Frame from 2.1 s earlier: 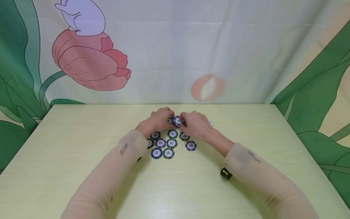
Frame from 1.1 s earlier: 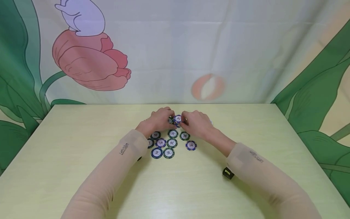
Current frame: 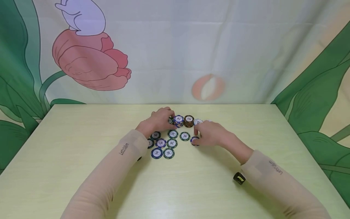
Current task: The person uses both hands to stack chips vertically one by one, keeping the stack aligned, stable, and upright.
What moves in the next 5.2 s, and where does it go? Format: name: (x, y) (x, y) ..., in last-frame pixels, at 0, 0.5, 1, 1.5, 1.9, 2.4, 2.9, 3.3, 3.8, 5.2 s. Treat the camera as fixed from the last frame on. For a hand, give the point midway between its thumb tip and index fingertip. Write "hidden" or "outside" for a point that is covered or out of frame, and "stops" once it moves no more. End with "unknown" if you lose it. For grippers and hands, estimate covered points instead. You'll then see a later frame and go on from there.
purple poker chip: (195, 141) (195, 140) (192, 140) (188, 131) (182, 126) (180, 124) (180, 121) (180, 120) stops
left hand: (172, 121) (172, 122) (172, 122) (172, 122) (172, 122) (172, 122) (172, 122) (172, 122) (172, 122) (164, 120)
right hand: (189, 137) (192, 138) (190, 138) (185, 130) (180, 126) (178, 123) (177, 121) (178, 121) (177, 120) (180, 134)

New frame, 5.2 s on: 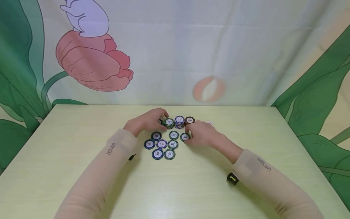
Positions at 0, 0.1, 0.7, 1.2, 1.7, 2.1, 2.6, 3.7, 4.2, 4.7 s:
green poker chip: (185, 137) (185, 137) (185, 137) (183, 135) (174, 131) (170, 128) (169, 124) (169, 122) stops
right hand: (181, 135) (181, 136) (182, 136) (181, 136) (172, 130) (169, 127) (169, 125) (169, 123) (169, 123) (172, 132)

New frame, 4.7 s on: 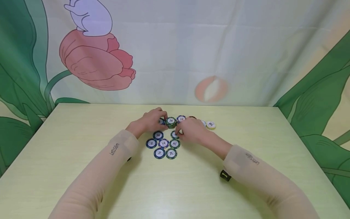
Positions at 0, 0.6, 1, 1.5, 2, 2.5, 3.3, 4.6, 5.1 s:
green poker chip: (176, 134) (178, 134) (180, 134) (180, 135) (176, 132) (172, 126) (171, 123) (171, 120) (171, 120)
right hand: (174, 131) (177, 132) (177, 132) (178, 133) (173, 130) (170, 125) (169, 124) (169, 123) (171, 137)

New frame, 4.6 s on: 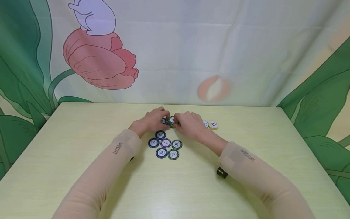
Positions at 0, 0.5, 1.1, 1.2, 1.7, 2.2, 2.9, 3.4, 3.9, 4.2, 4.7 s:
green poker chip: (177, 145) (177, 145) (179, 138) (179, 138) (179, 135) (179, 137) (175, 129) (174, 124) (174, 122) stops
right hand: (172, 122) (174, 137) (175, 134) (175, 135) (176, 134) (176, 135) (173, 128) (173, 124) stops

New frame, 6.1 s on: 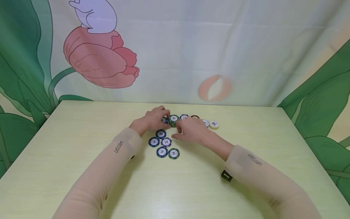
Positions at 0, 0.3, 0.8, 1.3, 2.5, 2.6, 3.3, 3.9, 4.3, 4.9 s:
green poker chip: (174, 153) (174, 153) (177, 146) (179, 139) (178, 133) (177, 130) (176, 123) (175, 120) (174, 119) (174, 117)
right hand: (173, 133) (174, 143) (177, 139) (175, 134) (175, 132) (174, 129) (173, 122) (171, 120) stops

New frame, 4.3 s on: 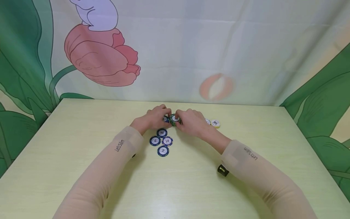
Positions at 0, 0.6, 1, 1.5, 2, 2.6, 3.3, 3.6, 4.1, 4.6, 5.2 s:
purple poker chip: (167, 141) (167, 141) (167, 141) (167, 141) (171, 140) (183, 136) (183, 136) (183, 137) (187, 131) (188, 122) (186, 119)
left hand: (168, 120) (168, 120) (168, 120) (168, 120) (169, 119) (173, 120) (178, 119) stops
right hand: (173, 119) (172, 118) (173, 121) (170, 136) (173, 138) (182, 135) (180, 134) (182, 135) (184, 131) (185, 123) (184, 120)

